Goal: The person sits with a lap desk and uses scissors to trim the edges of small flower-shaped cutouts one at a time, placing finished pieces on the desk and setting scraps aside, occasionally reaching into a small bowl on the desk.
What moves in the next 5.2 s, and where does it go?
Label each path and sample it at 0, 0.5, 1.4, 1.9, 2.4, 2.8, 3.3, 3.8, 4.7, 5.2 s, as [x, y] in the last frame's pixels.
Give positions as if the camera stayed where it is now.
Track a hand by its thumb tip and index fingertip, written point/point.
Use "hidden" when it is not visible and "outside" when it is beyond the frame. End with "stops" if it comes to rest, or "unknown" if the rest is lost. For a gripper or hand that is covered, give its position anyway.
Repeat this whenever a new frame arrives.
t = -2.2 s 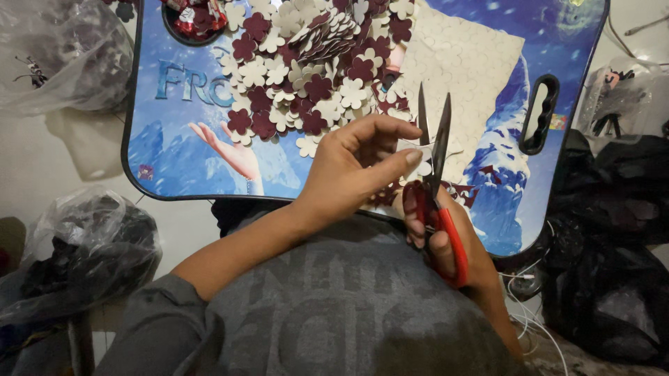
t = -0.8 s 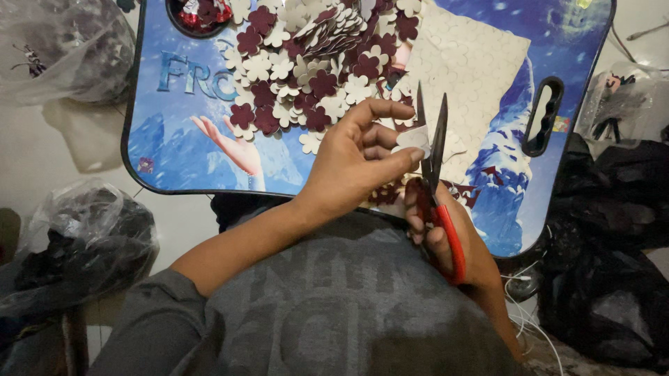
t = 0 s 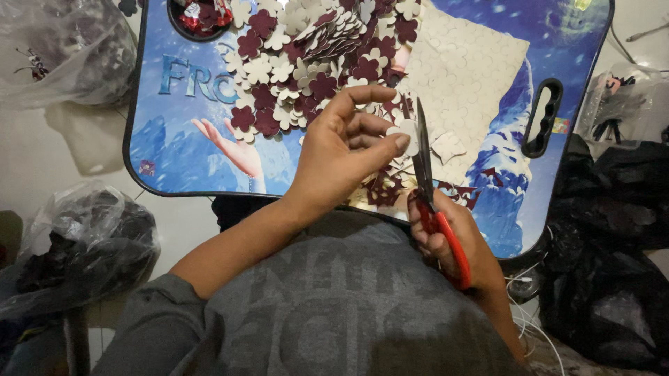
red-handled scissors: [425, 187] [428, 187] [431, 184] [434, 174] [435, 182] [439, 180] [439, 178] [433, 183] [531, 51] [455, 151]
small white flower cutout: [403, 139] [415, 147] [420, 149] [428, 145] [430, 159] [435, 157] [436, 155] [429, 163] [408, 135] [403, 121]
left hand: [402, 141]/[391, 96] [413, 152]/[403, 103] [418, 156]/[406, 102] [419, 145]/[417, 130] [420, 159]/[417, 148] [429, 164]/[420, 149] [429, 158]/[419, 148] [425, 158]/[418, 149] [406, 141]/[407, 121] [400, 133]/[400, 111]
right hand: [437, 234]/[411, 218] [440, 238]/[403, 201] [441, 234]/[405, 199] [447, 225]/[402, 195] [454, 238]/[406, 174] [450, 233]/[408, 184] [447, 229]/[408, 186] [441, 231]/[407, 177] [602, 39]/[494, 71] [439, 196]/[430, 178]

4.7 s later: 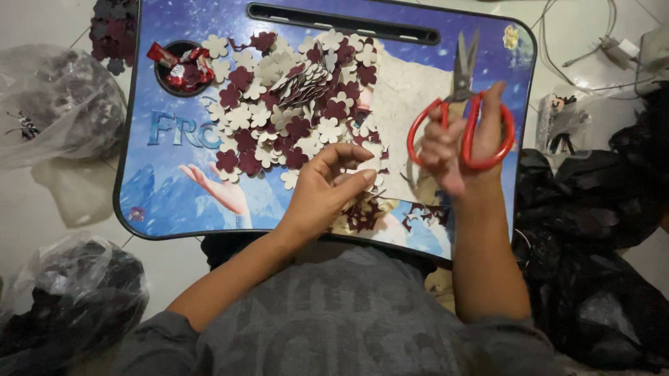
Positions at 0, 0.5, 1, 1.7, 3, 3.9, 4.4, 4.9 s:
red-handled scissors: [461, 96] [410, 180] [386, 201] [386, 201] [383, 201] [383, 204] [376, 204] [376, 202]
small white flower cutout: [370, 169] [364, 158] [370, 180] [369, 181] [361, 176] [363, 179] [358, 178] [358, 175]
left hand: [368, 175]/[368, 158] [363, 169]/[361, 150] [366, 184]/[360, 162] [368, 183]/[362, 161] [363, 181]/[349, 139] [363, 187]/[349, 138] [356, 178]/[335, 123] [355, 175]/[339, 129]
right hand: [512, 85]/[436, 113] [400, 219]/[395, 203] [389, 245]/[371, 200] [390, 243]/[370, 209] [390, 249]/[375, 232] [394, 252]/[371, 229] [394, 251]/[374, 241] [394, 247]/[378, 241]

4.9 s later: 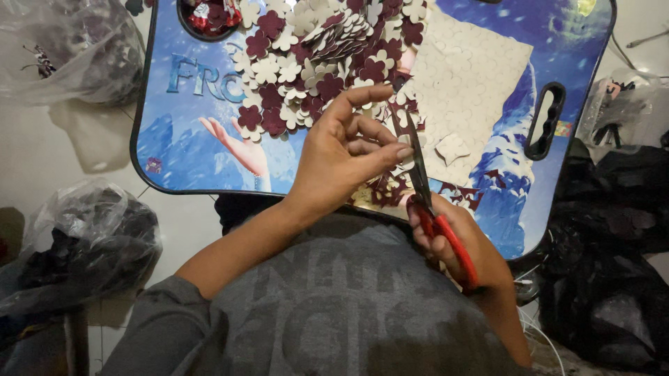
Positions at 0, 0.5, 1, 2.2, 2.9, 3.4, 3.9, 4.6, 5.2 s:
red-handled scissors: [420, 183] [428, 183] [432, 181] [427, 181] [426, 183] [424, 186] [421, 184] [440, 165] [440, 170]
small white flower cutout: [405, 150] [420, 155] [427, 157] [426, 166] [418, 168] [410, 165] [402, 158] [378, 118] hidden
left hand: [403, 149]/[389, 93] [415, 160]/[406, 119] [427, 170]/[420, 151] [416, 168]/[418, 150] [410, 163]/[413, 149] [404, 157]/[403, 136] [396, 152]/[395, 129] [377, 136]/[365, 85] [317, 82]/[276, 20]
right hand: [440, 237]/[413, 225] [450, 234]/[398, 199] [453, 235]/[402, 196] [438, 238]/[401, 171] [439, 235]/[403, 205] [436, 235]/[409, 216] [425, 231]/[413, 217] [474, 179]/[422, 195] [480, 191]/[421, 202]

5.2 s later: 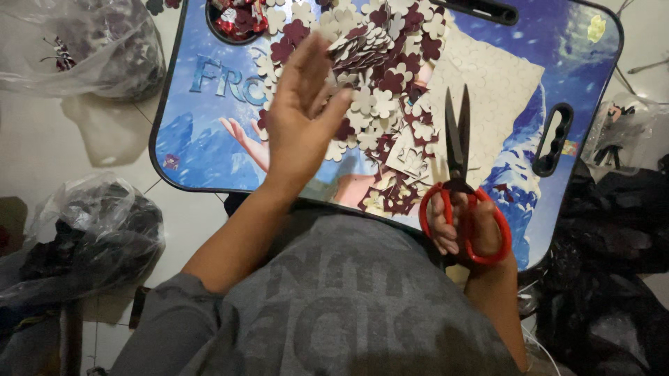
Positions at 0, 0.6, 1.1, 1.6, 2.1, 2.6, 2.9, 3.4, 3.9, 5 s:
red-handled scissors: [458, 182] [491, 157] [483, 159] [461, 156] [466, 141] [461, 136] [456, 135] [452, 139] stops
left hand: [349, 92]/[316, 33] [330, 139]/[294, 83] [317, 123]/[281, 83] [305, 118]/[271, 83] [299, 91]/[280, 56] outside [296, 43]/[279, 20] outside unknown
right hand: [497, 204]/[437, 212] [532, 174]/[465, 192] [512, 169]/[459, 187] [489, 165]/[446, 192] [485, 155]/[442, 177] [478, 153]/[436, 173] [473, 151]/[432, 172] [470, 152]/[429, 172] stops

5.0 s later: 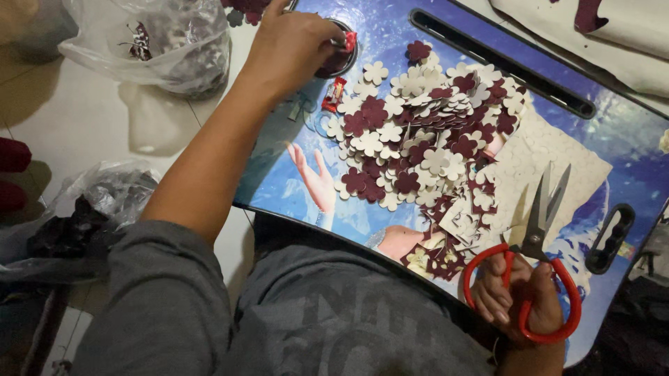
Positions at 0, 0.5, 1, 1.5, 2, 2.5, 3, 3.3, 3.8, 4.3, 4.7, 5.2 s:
red-handled scissors: [534, 241] [531, 241] [531, 240] [532, 244] [530, 241] [600, 265] [587, 230] [605, 291] [617, 288] [555, 291] [549, 288] [547, 291]
white piece with traced flower outline: [517, 254] [517, 254] [517, 254] [517, 254] [517, 254] [517, 254] [517, 254] [521, 257] [524, 270] [510, 218] [515, 247] [517, 251]
red and white Kis candy: [334, 95] [334, 95] [334, 95] [321, 95] [352, 123] [383, 151] stops
left hand: [334, 48]/[339, 37] [332, 47]/[335, 29] [333, 50]/[332, 42] [330, 102]/[331, 82] [354, 76]/[355, 55] [411, 133]/[415, 91] [503, 257]/[530, 240] [525, 264]/[543, 251] [551, 283]/[560, 266] [524, 227]/[535, 207] [535, 254]/[538, 242] [539, 256]/[544, 247]
right hand: [552, 263]/[497, 270] [545, 263]/[493, 271] [548, 265]/[496, 272] [550, 267]/[494, 275] [547, 266]/[494, 273] [564, 279]/[549, 272] [544, 249]/[585, 250] [553, 305]/[575, 286] [549, 285]/[585, 284] [561, 348]/[510, 273] [559, 345]/[499, 275] [562, 344]/[497, 282]

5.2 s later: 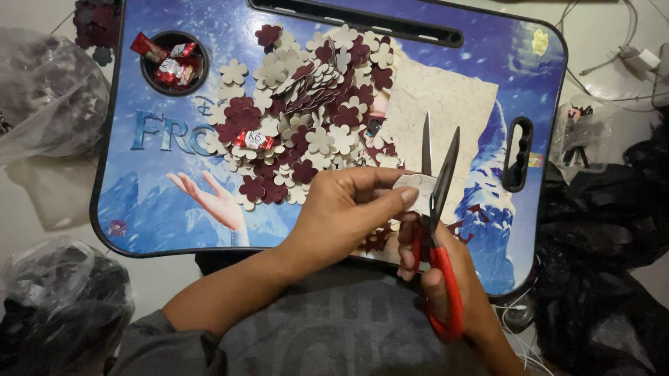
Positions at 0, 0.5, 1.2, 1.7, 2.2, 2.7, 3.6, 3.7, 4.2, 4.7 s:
white piece with traced flower outline: [415, 192] [409, 194] [406, 174] [416, 190] [412, 188] [405, 184] [395, 187] [394, 188] [413, 200] [427, 203]
left hand: [406, 195]/[418, 183] [398, 197]/[402, 180] [411, 183]/[409, 158] [425, 197]/[422, 173] [418, 197]/[413, 161] [408, 189]/[401, 155] [399, 188]/[386, 163] [398, 187]/[384, 164] [414, 204]/[404, 181] [426, 200]/[421, 201]
right hand: [434, 274]/[399, 230] [442, 280]/[406, 254] [434, 271]/[405, 250] [452, 274]/[406, 231] [457, 275]/[411, 254] [459, 274]/[415, 262] [459, 285]/[425, 274] [458, 284]/[427, 275] [460, 277]/[410, 255] [465, 273]/[408, 250]

